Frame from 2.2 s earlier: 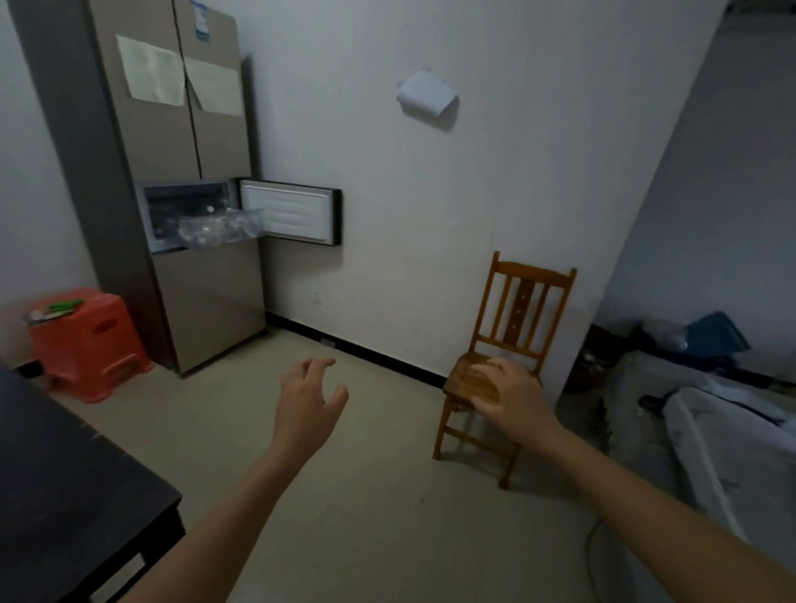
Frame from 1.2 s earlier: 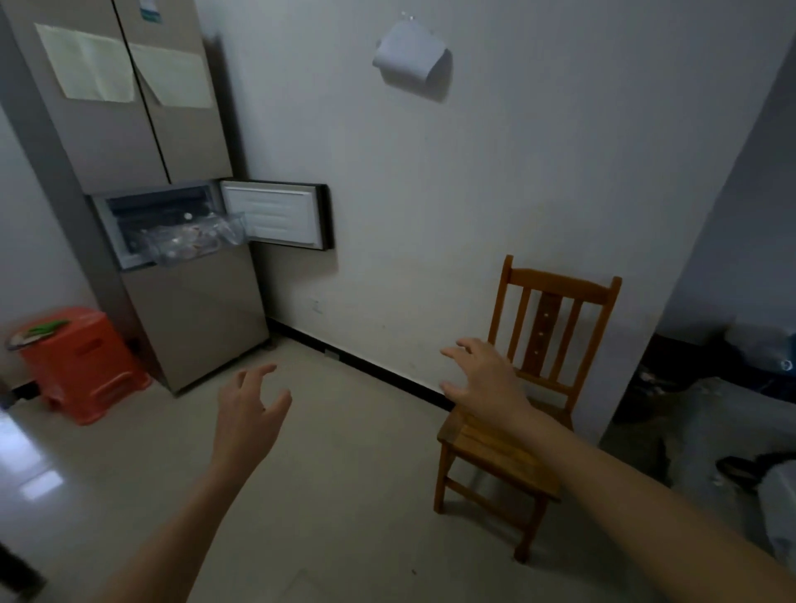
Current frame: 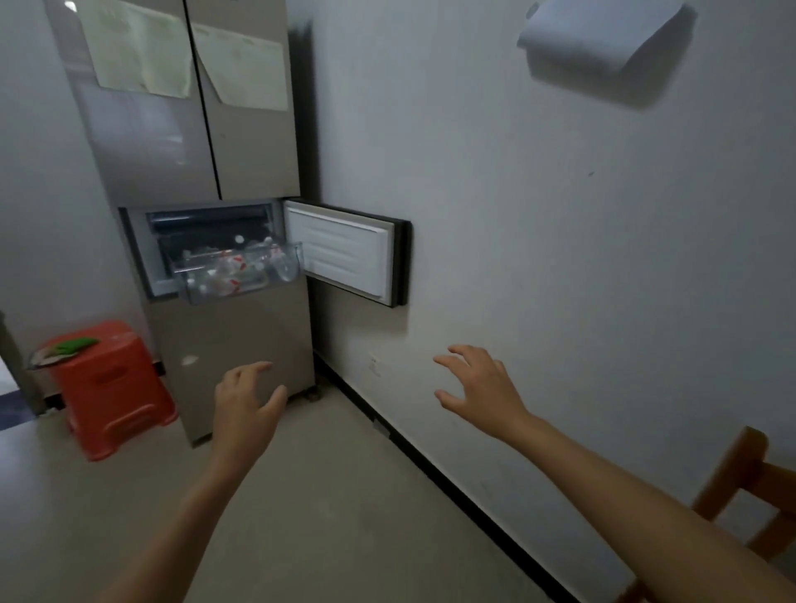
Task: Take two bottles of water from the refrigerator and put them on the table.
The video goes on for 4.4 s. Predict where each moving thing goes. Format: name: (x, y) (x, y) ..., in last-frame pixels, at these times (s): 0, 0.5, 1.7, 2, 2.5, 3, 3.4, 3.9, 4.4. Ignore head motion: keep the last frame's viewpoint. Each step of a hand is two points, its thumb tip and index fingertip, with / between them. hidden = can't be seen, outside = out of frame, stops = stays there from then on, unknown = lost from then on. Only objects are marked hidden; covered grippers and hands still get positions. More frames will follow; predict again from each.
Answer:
clear water bottle with red and white label: hidden hidden hidden (235, 272) (235, 272) (235, 272) (233, 274) (248, 237) (276, 234)
left hand: (276, 388)/(267, 365) (253, 348)/(241, 333) (223, 258)/(215, 251) (211, 259)/(204, 254) (193, 237)/(188, 233) (198, 249)/(193, 250) (196, 248)/(192, 252) (203, 242)/(199, 251) (239, 260)/(233, 246)
right hand: (435, 387)/(435, 350) (370, 329)/(366, 307) (285, 245)/(281, 234) (271, 242)/(266, 233) (243, 234)/(239, 226) (237, 251)/(233, 250) (234, 263)/(219, 263) (247, 239)/(236, 216) (267, 222)/(279, 218)

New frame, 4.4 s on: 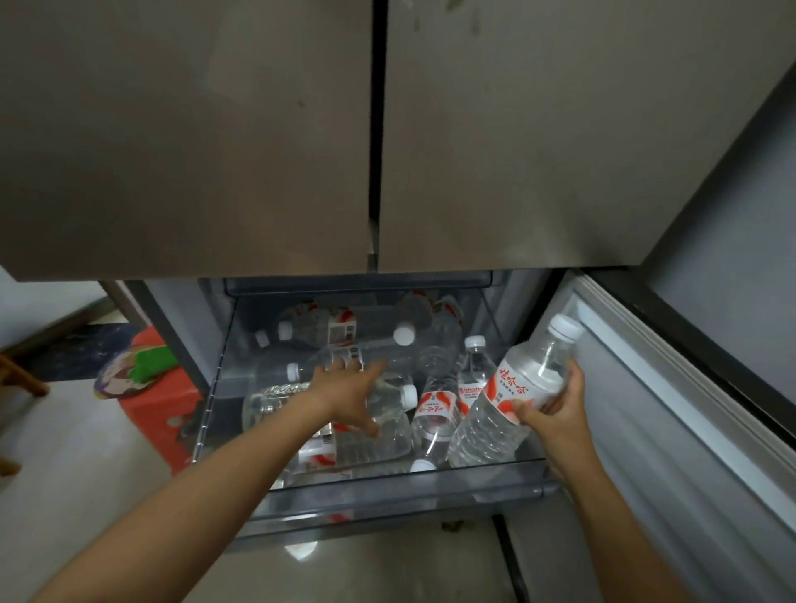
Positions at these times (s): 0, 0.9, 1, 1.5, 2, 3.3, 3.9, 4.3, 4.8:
clear water bottle with red and white label: (514, 398) (511, 393) (512, 391) (502, 354) (281, 359) outside hidden hidden hidden
clear water bottle with red and white label: (330, 405) (318, 371) (308, 370) (316, 361) outside outside hidden hidden hidden
left hand: (380, 433)/(386, 356) (347, 393)/(332, 328) (341, 389)/(311, 321) (333, 335)/(267, 285) outside unknown
right hand: (504, 410)/(545, 348) (499, 404)/(551, 352) (499, 407)/(550, 352) (481, 361)/(536, 284) (239, 390)/(260, 233) outside unknown

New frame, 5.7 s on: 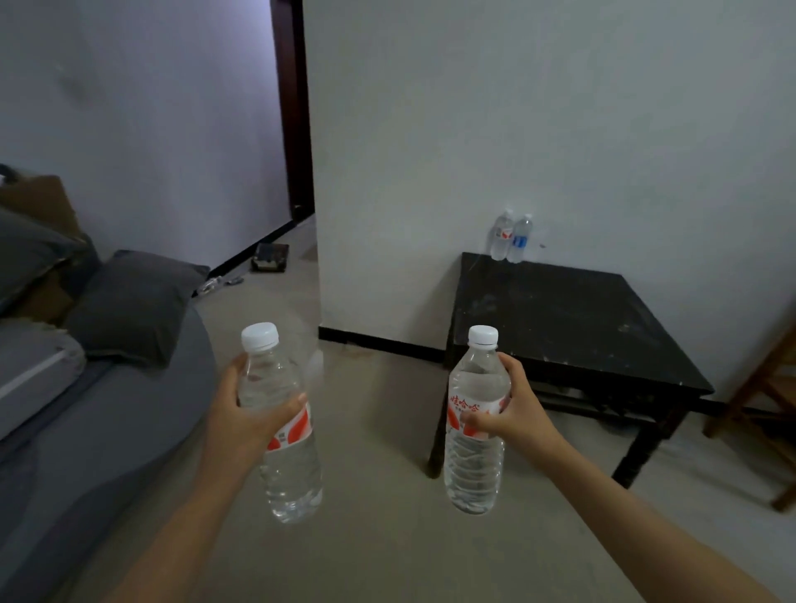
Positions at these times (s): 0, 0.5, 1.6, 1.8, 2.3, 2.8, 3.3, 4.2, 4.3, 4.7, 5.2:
clear water bottle with red and white label: (476, 421) (450, 359) (411, 246) (409, 250) (437, 249) (478, 245) (506, 247) (545, 255) (550, 256) stops
clear water bottle with red and white label: (282, 424) (305, 352) (343, 228) (348, 229) (387, 231) (430, 232) (480, 240) (542, 241) (543, 241) (541, 244) (536, 243)
left hand: (302, 396)/(270, 358) (319, 327)/(297, 293) (350, 212)/(345, 202) (356, 212)/(352, 204) (394, 219)/(393, 207) (438, 223)/(436, 211) (486, 234)/(489, 223) (550, 235)/(549, 228) (552, 235)/(550, 228) (550, 238)/(547, 232) (545, 227)/(547, 228)
right hand: (458, 419)/(481, 355) (436, 357)/(464, 311) (401, 245)/(428, 224) (400, 247)/(427, 227) (429, 247)/(455, 229) (470, 242)/(495, 228) (498, 244)/(523, 232) (537, 250)/(564, 243) (542, 251)/(568, 245) stops

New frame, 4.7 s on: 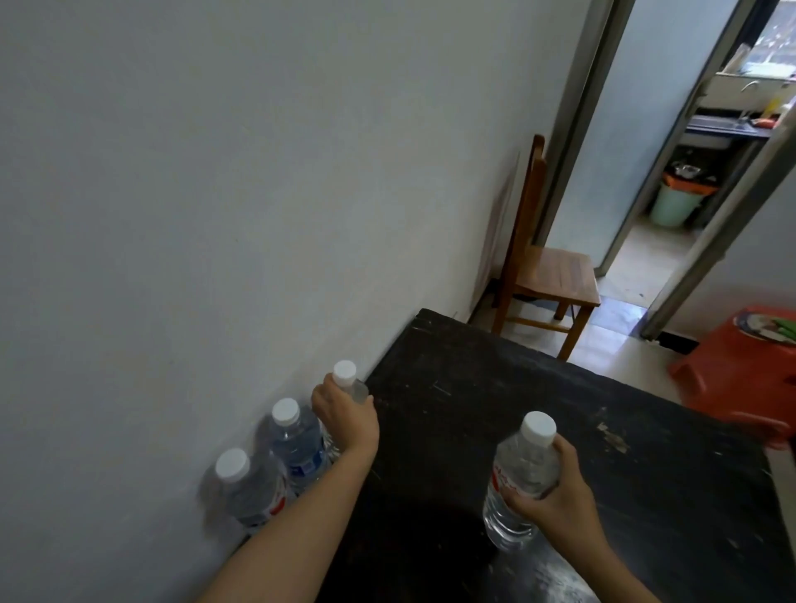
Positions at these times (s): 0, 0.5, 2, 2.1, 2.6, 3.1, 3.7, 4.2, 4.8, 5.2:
clear water bottle with red and white label: (520, 484) (495, 483) (362, 369) (362, 369) (362, 369) (362, 369) (362, 369) (362, 369) hidden hidden
left hand: (370, 396)/(340, 382) (338, 384)/(337, 377) (341, 371)/(335, 355) (344, 371)/(338, 346) (369, 390)/(357, 355) (258, 498)/(264, 434) outside unknown
right hand: (498, 494)/(535, 431) (470, 489)/(506, 428) (388, 383)/(409, 336) (413, 391)/(425, 349) (498, 436)/(502, 385) outside/(512, 543) outside unknown

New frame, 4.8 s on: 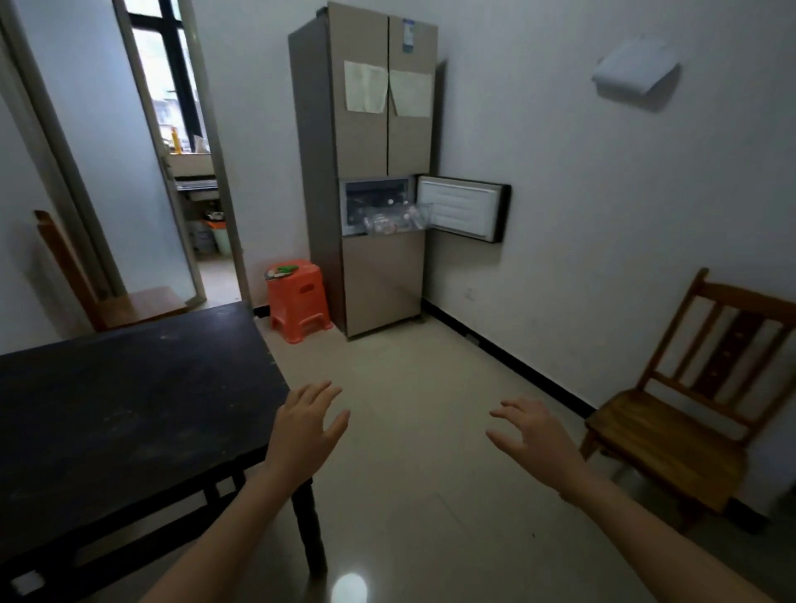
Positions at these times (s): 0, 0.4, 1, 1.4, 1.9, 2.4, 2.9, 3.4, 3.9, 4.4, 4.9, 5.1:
left hand: (348, 409)/(337, 389) (432, 321)/(416, 316) (519, 281)/(505, 274) (533, 267)/(518, 262) (483, 240)/(469, 240) (473, 220)/(457, 224) (463, 202)/(449, 205) (424, 215)/(416, 216) (405, 205)/(399, 210) (395, 202)/(391, 208) stops
right hand: (481, 430)/(487, 412) (552, 348)/(553, 334) (618, 294)/(610, 290) (621, 262)/(605, 261) (552, 240)/(542, 236) (524, 225)/(520, 225) (497, 205)/(491, 206) (458, 211)/(454, 208) (433, 206)/(430, 203) (418, 198)/(417, 196) (403, 204)/(404, 205) (403, 206)/(403, 208)

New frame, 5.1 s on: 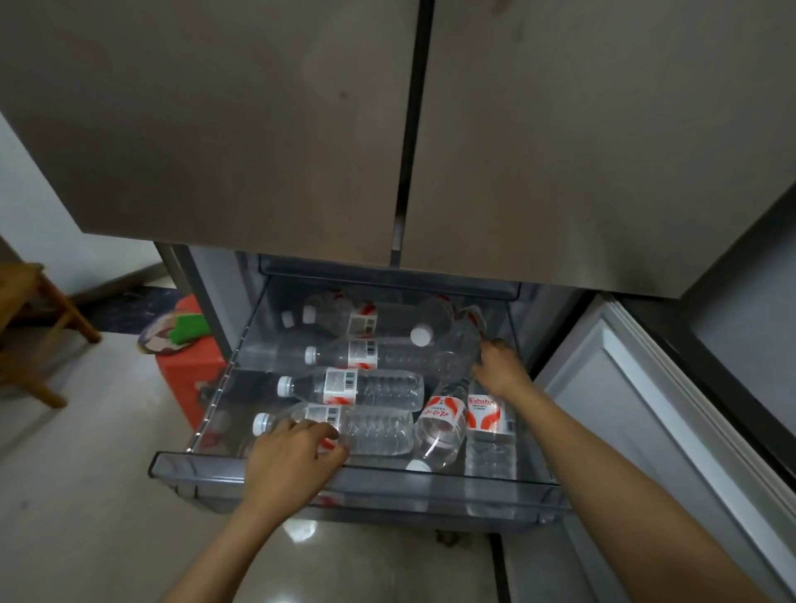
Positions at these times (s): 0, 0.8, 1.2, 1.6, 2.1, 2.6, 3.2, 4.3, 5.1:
clear water bottle with red and white label: (490, 425) (509, 448) (507, 442) (507, 438) (506, 437) (507, 437) (545, 329) (314, 339) outside
clear water bottle with red and white label: (442, 420) (450, 417) (447, 411) (442, 417) (462, 427) (451, 421) (378, 298) (61, 410) hidden
left hand: (349, 439)/(342, 433) (448, 472)/(425, 408) (414, 419)/(418, 374) (451, 376)/(462, 348) (495, 429)/(466, 373) (468, 436)/(456, 376) (391, 296)/(343, 226) (58, 372)/outside unknown
right hand: (468, 360)/(472, 354) (500, 415)/(524, 377) (494, 416)/(526, 382) (498, 411)/(528, 384) (482, 429)/(525, 390) (485, 437)/(529, 388) (533, 329)/(623, 234) (277, 341)/(290, 227) outside

